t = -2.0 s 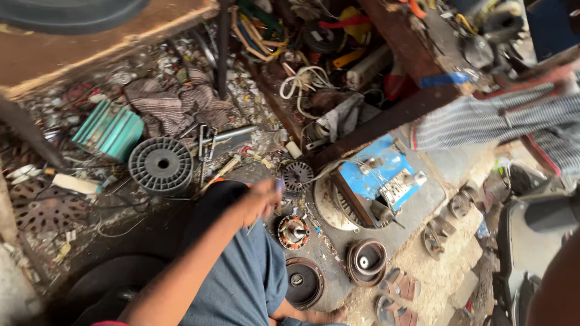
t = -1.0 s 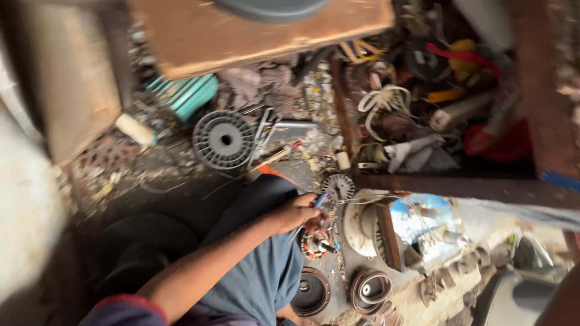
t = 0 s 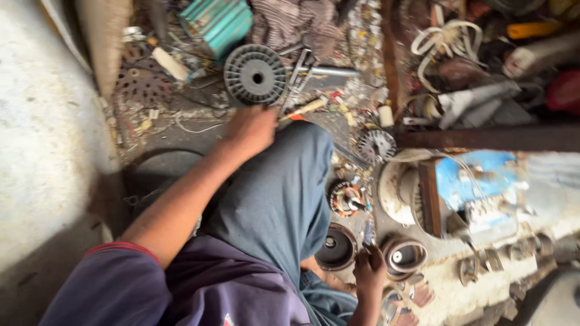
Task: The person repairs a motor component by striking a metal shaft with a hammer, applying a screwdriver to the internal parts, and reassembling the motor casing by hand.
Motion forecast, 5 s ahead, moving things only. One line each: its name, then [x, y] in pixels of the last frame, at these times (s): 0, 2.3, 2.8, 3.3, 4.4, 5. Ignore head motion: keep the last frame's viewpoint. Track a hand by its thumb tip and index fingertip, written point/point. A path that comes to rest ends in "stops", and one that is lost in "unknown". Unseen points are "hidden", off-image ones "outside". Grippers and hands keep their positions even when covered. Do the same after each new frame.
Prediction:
small blue-handled screwdriver: [367, 241] [379, 235] stops
long yellow-handled screwdriver: [299, 111] [362, 271] [344, 241] [337, 232] [334, 225] [337, 226]
grey metal pipe with yellow tip: [324, 72] [309, 130] [321, 174] [365, 221] [428, 214] [387, 225]
left hand: [275, 124]/[276, 120] [347, 139]/[370, 131] [334, 217]/[353, 193] [376, 250]/[410, 243] [437, 262]/[447, 263] [393, 245]/[434, 248]
right hand: [364, 250]/[362, 244] [400, 272]/[380, 277] [390, 252]/[369, 259] [392, 246]/[368, 253] [378, 237]/[367, 238] [381, 238]/[371, 239]

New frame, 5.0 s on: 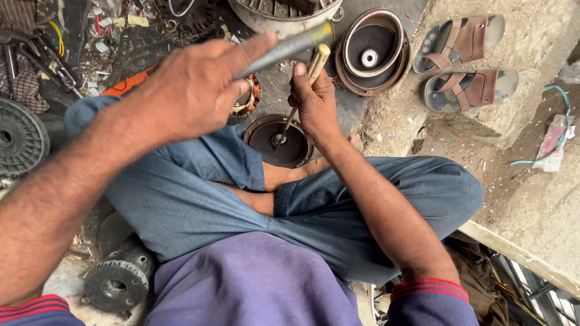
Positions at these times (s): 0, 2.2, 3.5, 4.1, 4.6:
long yellow-handled screwdriver: [304, 91] [358, 106] [354, 101] [343, 98] [342, 97]
grey metal pipe with yellow tip: [254, 65] hidden [266, 92] [286, 98] [331, 62]
right hand: [300, 66]/[299, 79] [364, 88]/[357, 97] [368, 72]/[363, 87] [350, 67]/[347, 86] [349, 61]/[336, 84]

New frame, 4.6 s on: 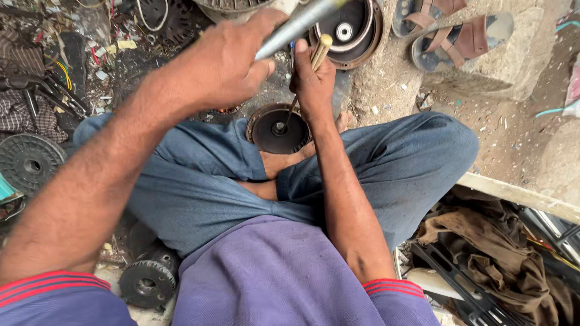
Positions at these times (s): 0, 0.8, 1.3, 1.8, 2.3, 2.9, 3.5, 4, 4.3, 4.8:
long yellow-handled screwdriver: [306, 80] [303, 83] [344, 72] [341, 59] [331, 94] [303, 85] [290, 57] [289, 69] stops
grey metal pipe with yellow tip: [267, 47] [289, 84] [297, 96] [269, 78] [131, 57] [145, 80] [194, 72] [234, 55] [238, 41] [260, 14]
round brown motor cover with dark interior: [279, 129] [279, 129] [279, 129] [279, 129] [270, 133] [270, 121] [273, 125] stops
left hand: [269, 64]/[280, 13] [258, 34]/[259, 24] [285, 100]/[289, 89] [270, 95]/[264, 84] [162, 67]/[141, 55] [165, 88]/[143, 87] [209, 84]/[193, 32] [234, 79]/[245, 18] [240, 66]/[252, 2] [241, 37]/outside
right hand: [303, 44]/[299, 68] [303, 45]/[299, 69] [350, 32]/[343, 57] [330, 29]/[327, 54] [280, 103]/[282, 84] [264, 98]/[261, 84] [288, 22]/[289, 45] [287, 23]/[286, 47] [284, 27]/[281, 49] [284, 25]/[280, 51]

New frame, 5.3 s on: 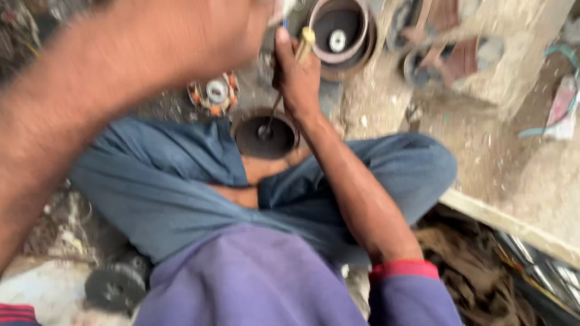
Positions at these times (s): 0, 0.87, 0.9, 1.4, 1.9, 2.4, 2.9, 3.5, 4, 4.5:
long yellow-handled screwdriver: [289, 80] [309, 82] [310, 82] [309, 84] [315, 76] [311, 91] [275, 83] [294, 79] stops
grey metal pipe with yellow tip: [280, 34] [302, 38] [302, 40] [275, 51] [242, 65] [204, 81] [171, 106] [219, 82] [250, 65] [270, 50]
right hand: [285, 37]/[283, 62] [322, 35]/[306, 62] [322, 36]/[307, 62] [316, 44]/[305, 61] [324, 29]/[313, 54] [266, 101]/[269, 88] [248, 108]/[254, 111] [294, 30]/[290, 53] [288, 40]/[290, 68] [283, 49]/[287, 64]

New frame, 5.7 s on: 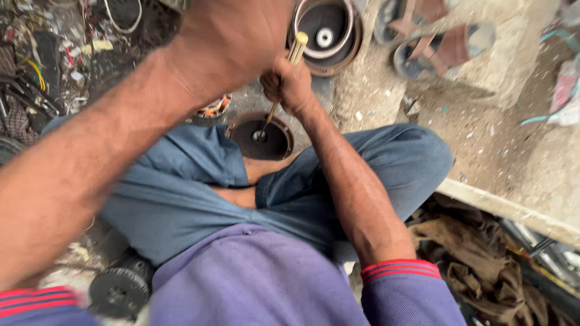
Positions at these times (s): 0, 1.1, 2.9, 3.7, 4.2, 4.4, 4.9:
long yellow-handled screwdriver: [283, 83] [280, 82] [273, 76] [268, 87] [267, 86] [275, 81] [304, 98]
grey metal pipe with yellow tip: hidden [258, 52] outside [224, 57] [238, 39] [156, 30] [150, 167]
left hand: [267, 45]/[264, 28] [255, 68]/[265, 19] [224, 19]/outside [228, 73]/[232, 20] [210, 44]/[219, 13] [175, 68]/[162, 24] [159, 177]/[157, 154]
right hand: [269, 61]/[281, 81] [264, 58]/[271, 75] [260, 38]/[276, 74] [249, 53]/[266, 82] [250, 53]/[269, 81] [256, 46]/[276, 81] [265, 117]/[270, 103]

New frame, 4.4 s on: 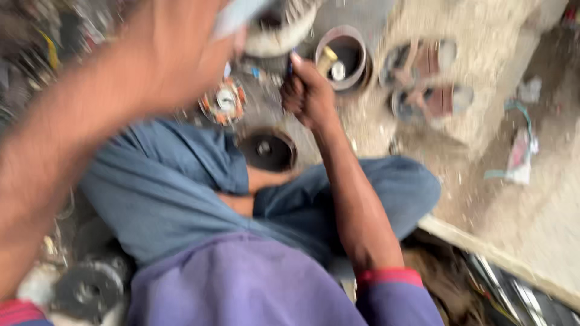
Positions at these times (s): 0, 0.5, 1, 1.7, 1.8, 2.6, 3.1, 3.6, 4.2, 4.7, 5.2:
long yellow-handled screwdriver: [308, 89] [321, 110] [289, 98] [329, 87] [325, 84] [295, 91] [297, 89] [296, 85] [298, 89] [301, 90] [306, 89]
grey metal pipe with yellow tip: [231, 20] [166, 146] [180, 146] [203, 118] [210, 113] [268, 62] [266, 57] [265, 52] [263, 46] [328, 8] outside
round brown motor cover with dark interior: [266, 149] [267, 134] [281, 137] [269, 135] stops
left hand: [237, 57]/[238, 16] [175, 158]/[175, 135] [188, 158]/[183, 134] [212, 129]/[210, 90] [218, 127]/[216, 87] [269, 83]/[278, 32] [265, 78]/[277, 37] [281, 49]/[290, 25] [262, 63]/[273, 21] [292, 37]/outside [295, 20]/[283, 5]
right hand: [299, 54]/[308, 89] [281, 120]/[288, 109] [255, 116]/[259, 113] [331, 41]/[334, 80] [320, 46]/[321, 74] [293, 51]/[289, 71] [296, 51]/[293, 70] [297, 45]/[294, 68] [304, 46]/[299, 71] [307, 54]/[302, 73] [317, 49]/[313, 73]

